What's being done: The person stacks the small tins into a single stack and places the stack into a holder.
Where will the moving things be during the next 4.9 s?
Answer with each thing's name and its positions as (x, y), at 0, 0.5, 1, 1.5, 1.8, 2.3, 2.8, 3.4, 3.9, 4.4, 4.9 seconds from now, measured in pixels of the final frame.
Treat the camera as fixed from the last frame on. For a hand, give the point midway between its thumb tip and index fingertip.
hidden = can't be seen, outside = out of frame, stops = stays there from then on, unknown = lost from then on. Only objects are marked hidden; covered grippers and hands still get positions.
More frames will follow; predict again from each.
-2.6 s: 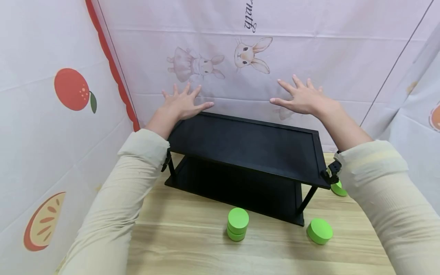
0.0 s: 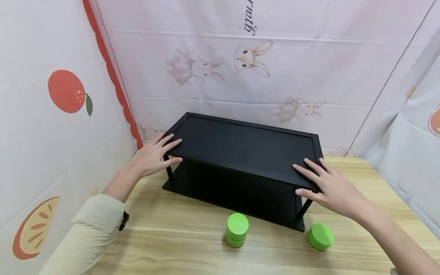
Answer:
right hand: (292, 179) (292, 177) (299, 175) (302, 175) (301, 174) (302, 174) (301, 171) (301, 169) (302, 167) (303, 164) (303, 163)

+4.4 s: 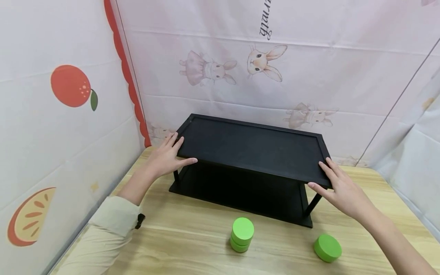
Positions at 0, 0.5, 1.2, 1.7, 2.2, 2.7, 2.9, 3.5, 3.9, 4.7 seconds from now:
right hand: (312, 172) (313, 171) (311, 170) (310, 170) (312, 169) (313, 168) (313, 168) (316, 166) (316, 165) (317, 163)

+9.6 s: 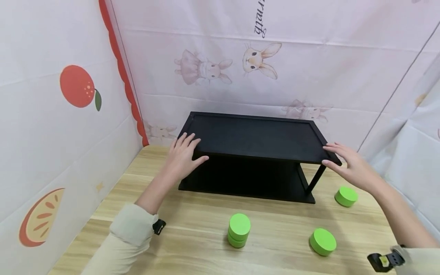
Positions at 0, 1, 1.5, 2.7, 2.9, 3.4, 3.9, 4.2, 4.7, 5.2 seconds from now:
left hand: (201, 148) (231, 211) (232, 221) (235, 230) (235, 230) unknown
right hand: (320, 155) (320, 201) (316, 221) (319, 237) (320, 238) (319, 237) stops

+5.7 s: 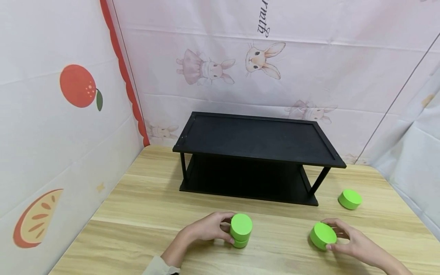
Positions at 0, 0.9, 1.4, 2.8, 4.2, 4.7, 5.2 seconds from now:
round green tin: (323, 236) (322, 231) (320, 229) (307, 220) (291, 215) (286, 213) (281, 212)
right hand: (321, 233) (318, 227) (317, 225) (303, 217) (288, 212) (283, 211) (277, 211)

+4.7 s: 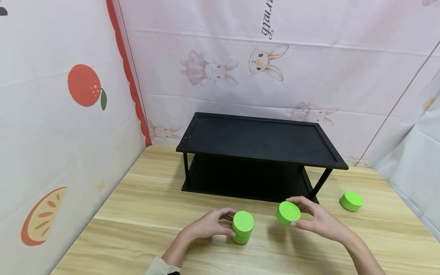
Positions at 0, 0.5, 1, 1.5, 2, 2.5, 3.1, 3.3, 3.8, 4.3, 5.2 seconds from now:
round green tin: (288, 214) (283, 213) (276, 212) (271, 212) (268, 209) (263, 210) (257, 207) (255, 208) (252, 210) (247, 211) (245, 214)
right hand: (285, 212) (279, 211) (272, 210) (268, 210) (265, 208) (260, 208) (254, 207) (253, 206) (249, 208) (244, 210) (242, 213)

